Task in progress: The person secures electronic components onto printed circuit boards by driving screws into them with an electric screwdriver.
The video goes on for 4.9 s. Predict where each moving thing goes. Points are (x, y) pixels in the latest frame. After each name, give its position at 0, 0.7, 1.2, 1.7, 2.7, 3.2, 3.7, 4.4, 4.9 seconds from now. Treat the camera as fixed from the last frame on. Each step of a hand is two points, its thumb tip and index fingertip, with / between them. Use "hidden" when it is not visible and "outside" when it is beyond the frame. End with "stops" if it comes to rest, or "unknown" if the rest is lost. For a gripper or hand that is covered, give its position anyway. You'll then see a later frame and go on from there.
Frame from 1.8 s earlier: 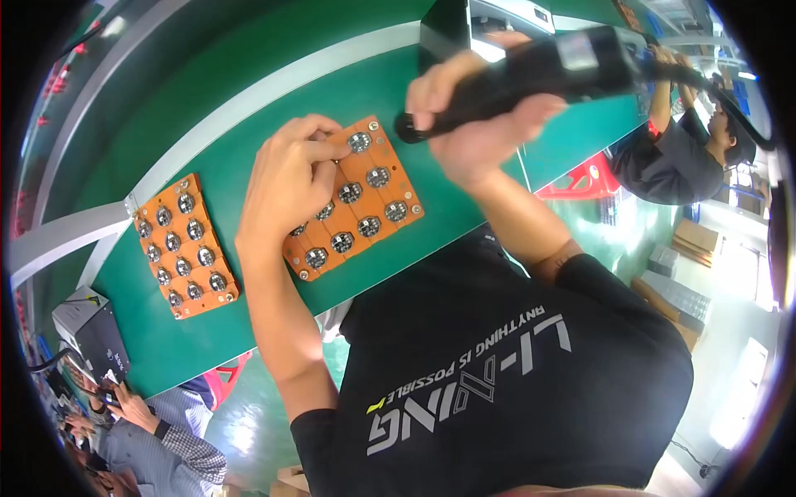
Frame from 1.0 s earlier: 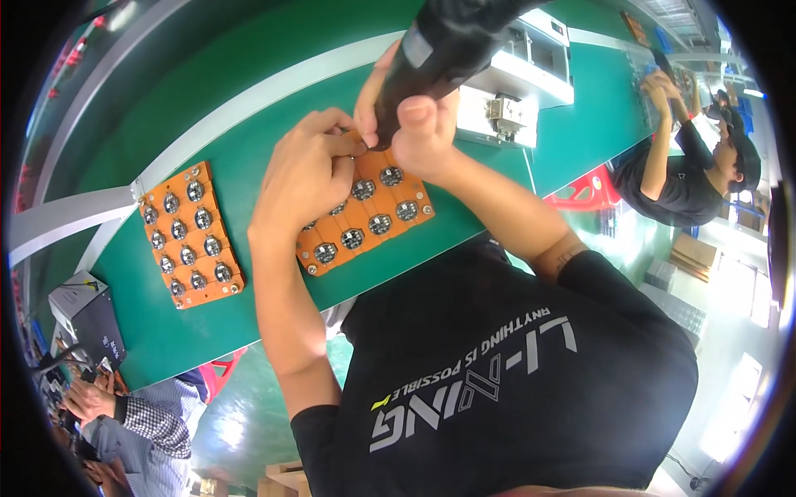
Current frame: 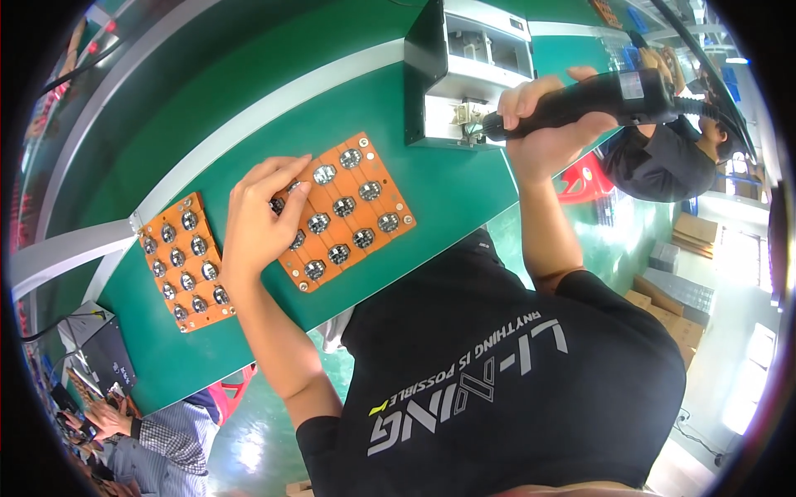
black electric screwdriver: (585, 103) (412, 83) (356, 89) (345, 60) (531, 87) (368, 76) (355, 88) (446, 48) (587, 90)
left hand: (301, 185)/(307, 161) (316, 199)/(321, 183) (316, 197)/(320, 179) (316, 193)/(324, 176) (305, 195)/(313, 173) stops
right hand: (629, 132)/(569, 64) (451, 120)/(362, 57) (353, 137)/(317, 83) (316, 88)/(315, 48) (592, 122)/(490, 52) (373, 106)/(326, 68) (341, 137)/(312, 89) (493, 71)/(409, 0) (607, 117)/(552, 49)

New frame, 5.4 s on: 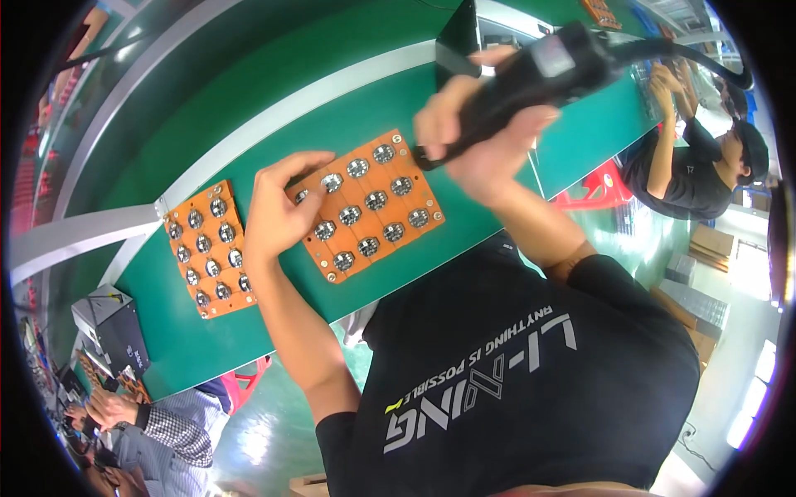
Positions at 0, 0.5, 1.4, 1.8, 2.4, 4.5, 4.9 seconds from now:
black electric screwdriver: (522, 89) (374, 89) (519, 59) (603, 102) (450, 74) (560, 90) (339, 92)
left hand: (320, 186)/(327, 158) (325, 179)/(329, 156) (323, 180)/(331, 155) (320, 182)/(329, 157) (321, 180)/(330, 156) (301, 195)/(307, 171) (305, 190)/(308, 166)
right hand: (564, 125)/(471, 49) (363, 135)/(331, 77) (563, 81)/(477, 29) (630, 118)/(582, 64) (470, 97)/(397, 61) (599, 102)/(526, 59) (341, 133)/(296, 85)

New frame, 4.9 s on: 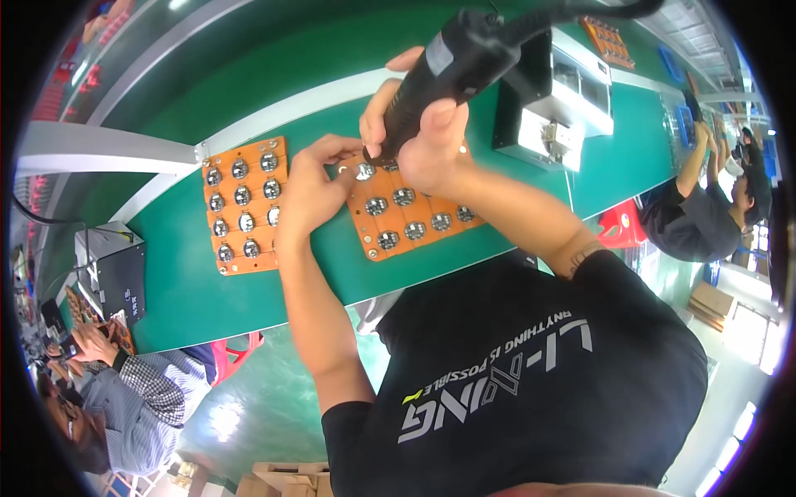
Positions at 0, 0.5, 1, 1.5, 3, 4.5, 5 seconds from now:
black electric screwdriver: (442, 77) (418, 94) (376, 92) (637, 118) (398, 72) (469, 34) (664, 105)
left hand: (352, 167)/(360, 144) (353, 167)/(360, 145) (349, 167)/(351, 155) (342, 173)/(354, 149) (347, 170)/(349, 153) (344, 168)/(354, 150) (320, 154)/(337, 155)
right hand: (452, 111)/(389, 60) (414, 140)/(375, 78) (362, 142)/(335, 93) (665, 156)/(597, 65) (396, 89)/(358, 72) outside/(442, 1) (711, 118)/(679, 84)

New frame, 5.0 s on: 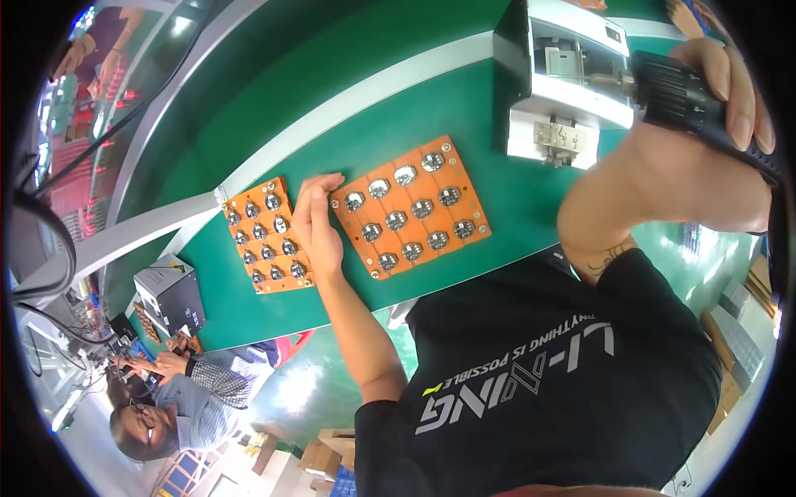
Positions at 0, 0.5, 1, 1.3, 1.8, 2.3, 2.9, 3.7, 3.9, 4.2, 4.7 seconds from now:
black electric screwdriver: (703, 109) (703, 85) (692, 71) (679, 65) (673, 60) (667, 55) (670, 63) (679, 65) (677, 73) (687, 82) (668, 79)
orange tray of circuit boards: (410, 207) (410, 207) (411, 209) (412, 226) (396, 226) (392, 224) (337, 126) (260, 72) stops
orange tray of circuit boards: (266, 236) (266, 236) (266, 236) (266, 236) (266, 236) (266, 236) (266, 236) (266, 236) (267, 240) (270, 232) (367, 205)
left hand: (318, 189)/(338, 182) (390, 290)/(334, 186) (389, 282)/(336, 193) (410, 296)/(340, 239) (431, 289)/(335, 271) (430, 292)/(332, 273) (407, 179)/(295, 182) (304, 231)/(210, 229) (306, 248)/(222, 243) (310, 249)/(225, 237) (393, 253)/(334, 171)

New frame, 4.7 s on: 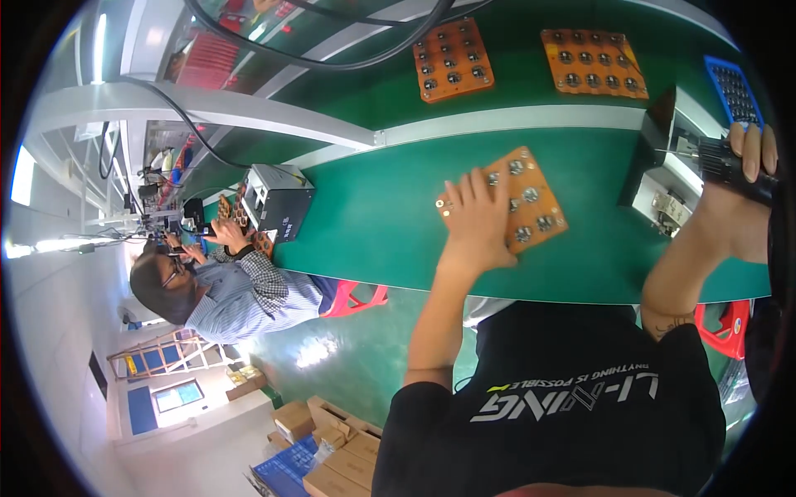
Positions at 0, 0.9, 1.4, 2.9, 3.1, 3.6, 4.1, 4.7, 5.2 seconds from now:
black electric screwdriver: (744, 171) (747, 237) (739, 216) (710, 196) (736, 213) (753, 260) (763, 257) hidden (758, 236)
orange tray of circuit boards: (504, 205) (552, 205) (556, 209) (617, 210) stops
orange circuit board tray with yellow tape: (593, 63) (593, 63) (593, 63) (593, 63) (593, 63) (593, 63) (551, 96) (489, 177) (492, 181)
left hand: (506, 254)/(494, 164) (540, 264)/(548, 191) (547, 257)/(484, 213) (629, 253)/(635, 234) (623, 220)/(629, 194) (501, 79)/(496, 92) (513, 112)/(514, 127) (446, 221)/(447, 243) (459, 232)/(458, 240)

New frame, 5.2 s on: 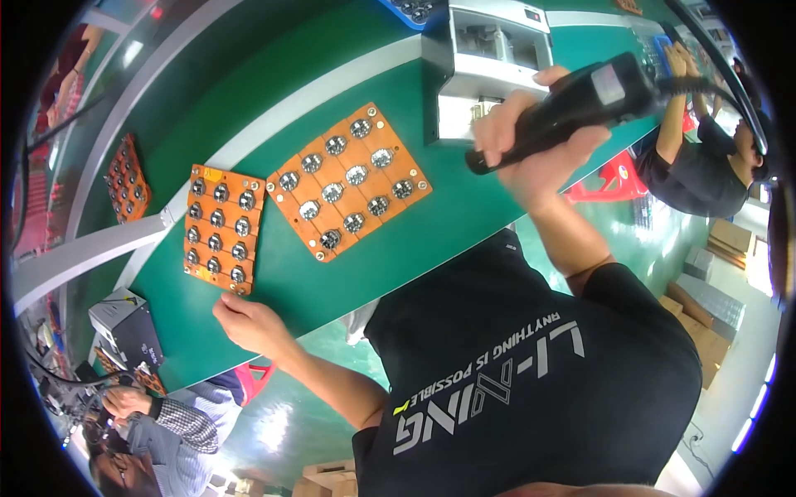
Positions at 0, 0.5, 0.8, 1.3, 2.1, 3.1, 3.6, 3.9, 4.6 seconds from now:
black electric screwdriver: (570, 109) (499, 155) (510, 160) (484, 156) (644, 131) (465, 169) (397, 148) (452, 126) (629, 126)
left hand: (228, 291)/(237, 293) (383, 234)/(374, 225) (402, 235)/(397, 228) (391, 229)/(377, 219) (383, 224)/(379, 216) (383, 225)/(380, 215) (384, 222)/(379, 214) (384, 222)/(381, 213) (383, 228)/(378, 221)
right hand: (612, 142)/(524, 69) (553, 201)/(456, 106) (563, 208)/(467, 114) (511, 206)/(432, 120) (700, 190)/(629, 67) (508, 223)/(416, 120) (398, 226)/(351, 136) (497, 185)/(407, 76) (676, 172)/(596, 68)

